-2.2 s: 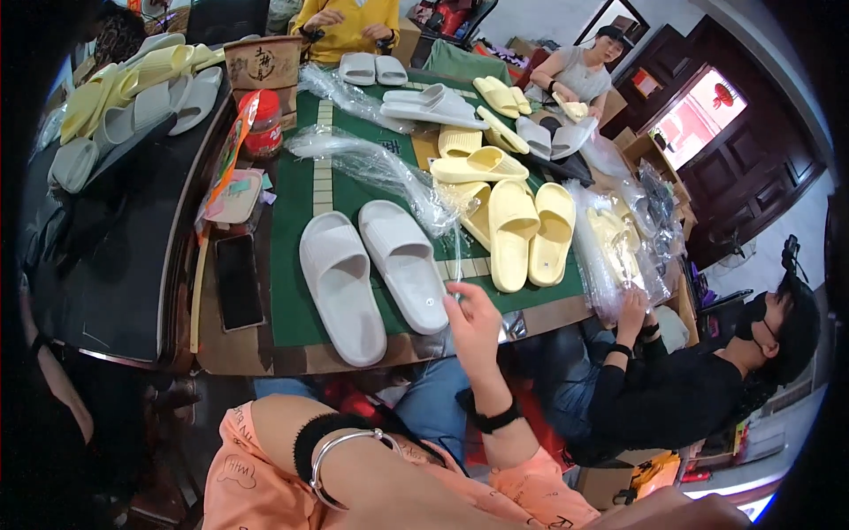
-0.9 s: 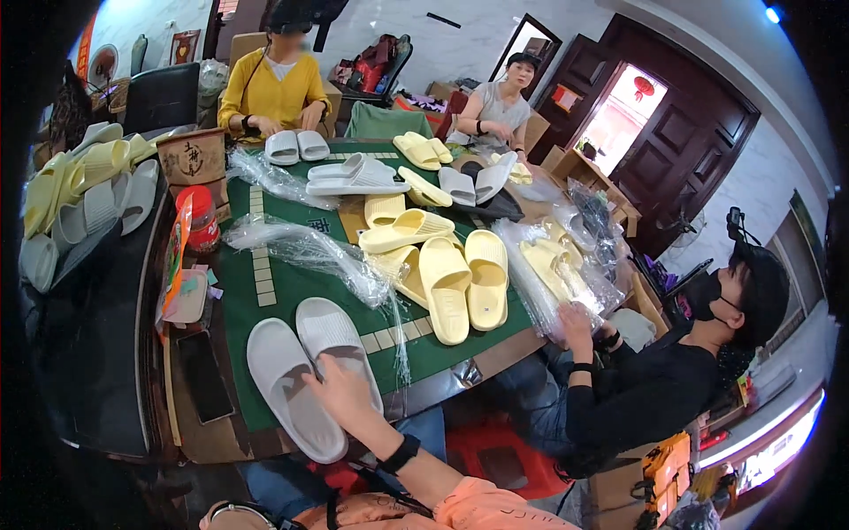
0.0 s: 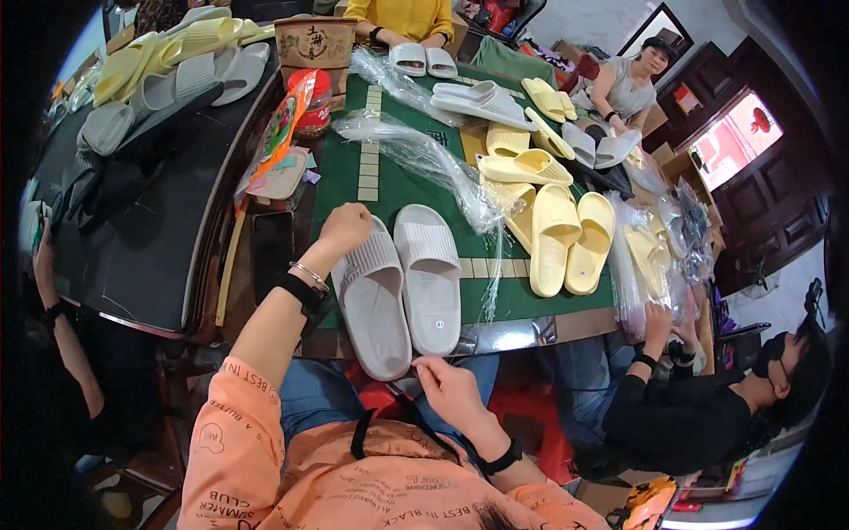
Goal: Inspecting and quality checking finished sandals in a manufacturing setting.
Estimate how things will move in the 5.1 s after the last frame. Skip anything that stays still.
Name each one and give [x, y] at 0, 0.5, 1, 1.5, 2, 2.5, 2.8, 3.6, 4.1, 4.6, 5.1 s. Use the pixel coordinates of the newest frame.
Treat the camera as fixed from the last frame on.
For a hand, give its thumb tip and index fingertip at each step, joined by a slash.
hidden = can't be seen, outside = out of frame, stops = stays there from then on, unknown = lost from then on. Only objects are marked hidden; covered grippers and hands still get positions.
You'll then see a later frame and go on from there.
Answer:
thin clear plastic tie: [409, 366] hidden hidden hidden hidden hidden hidden [406, 202] hidden hidden hidden
left hand: [365, 213]/[366, 217] [363, 231]/[356, 236] [371, 228]/[360, 233] [381, 227]/[376, 231] [381, 222]/[369, 229] [383, 235]/[379, 237] [365, 215]/[364, 226] [404, 212]/[400, 217] [413, 220]/[412, 223] [418, 227]/[415, 228] [419, 219]/[418, 225]
right hand: [423, 366]/[423, 364] [398, 375]/[400, 372] [367, 296]/[368, 292] [393, 325]/[395, 328] [423, 367]/[427, 371] [371, 296]/[377, 294] [436, 323]/[435, 320] [436, 312]/[436, 309] [422, 280]/[423, 280] [411, 271]/[410, 267] [416, 284]/[415, 275]

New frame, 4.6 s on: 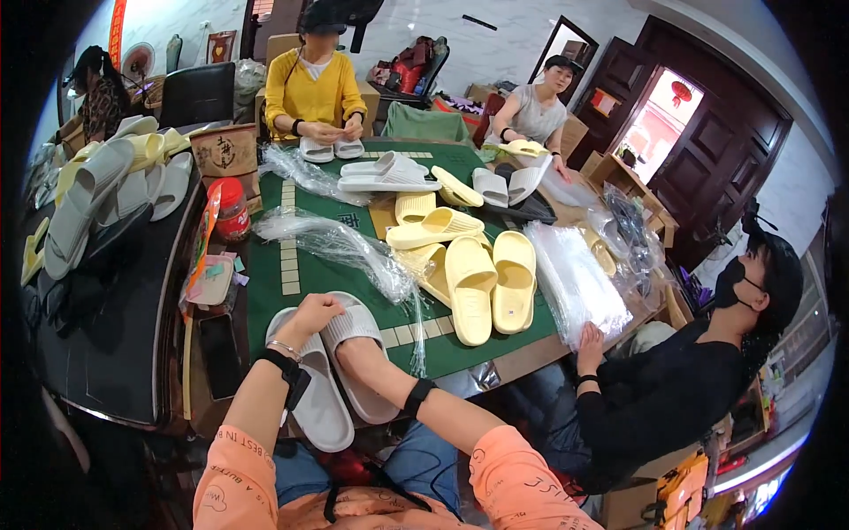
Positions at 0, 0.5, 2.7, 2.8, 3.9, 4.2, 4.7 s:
light gray slide sandal: [359, 354] [356, 355] [354, 373] stops
left hand: [340, 310]/[339, 312] [337, 304]/[339, 309] [316, 287]/[320, 288] stops
right hand: [341, 352]/[340, 348] [343, 362]/[342, 355] [327, 286]/[327, 289] stops

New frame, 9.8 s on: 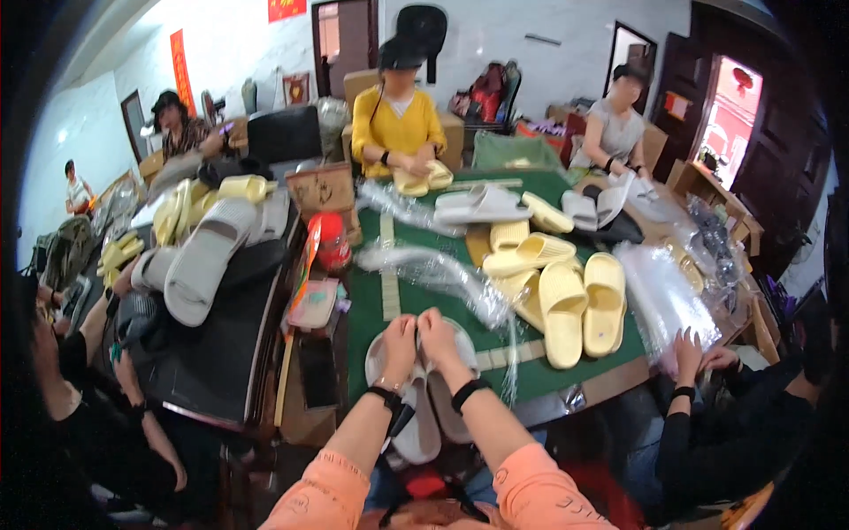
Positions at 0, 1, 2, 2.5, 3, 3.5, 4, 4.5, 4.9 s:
light gray slide sandal: [409, 400] [409, 400] [408, 401] [558, 263] [552, 275] stops
light gray slide sandal: [448, 382] [448, 382] [459, 372] [609, 248] [600, 281] stops
light gray slide sandal: [196, 278] [196, 278] [196, 278] [196, 278] [332, 340] [365, 333] [457, 358] stops
light gray slide sandal: [227, 228] [227, 228] [227, 228] [227, 228] [375, 302] [473, 286] [466, 383] [397, 385] [404, 366]
left hand: [412, 320]/[413, 319] [416, 319]/[421, 322] [391, 341]/[388, 323] [363, 356]/[362, 342] [310, 351]/[302, 343] [323, 339]/[326, 324] [428, 288]/[429, 280] [379, 380]/[360, 349] [417, 371]/[406, 331]
right hand: [422, 317]/[424, 319] [422, 321]/[422, 328] [423, 412]/[429, 385] [567, 275]/[579, 255] [478, 311]/[487, 302] [517, 293]/[509, 287] [507, 382]/[498, 373] [405, 372]/[415, 354] [522, 397]/[530, 400]

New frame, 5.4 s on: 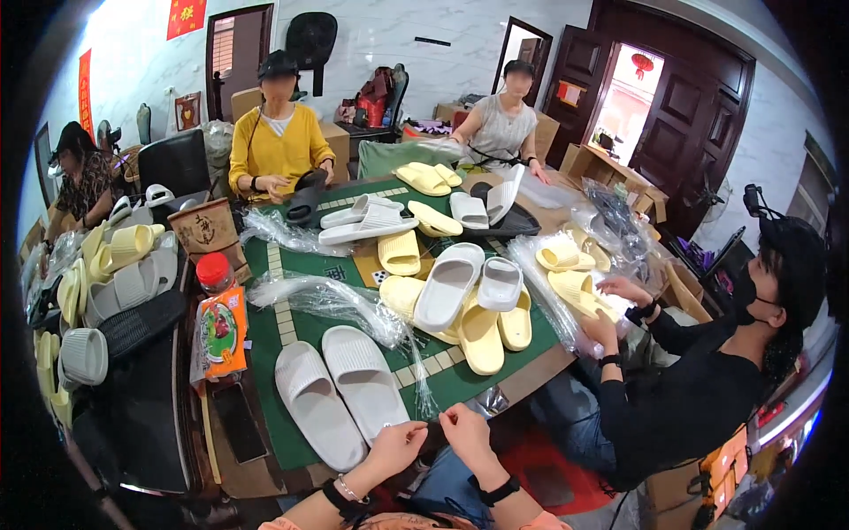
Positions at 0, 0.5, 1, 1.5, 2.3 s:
left hand: [425, 430]/[423, 425] [413, 402]/[422, 411] [434, 433]/[433, 448] [433, 518]/[423, 524] [306, 371]/[310, 368]
right hand: [442, 415]/[448, 417] [434, 404]/[432, 408] [415, 358]/[416, 363] [422, 349]/[427, 352] [358, 434]/[353, 445]

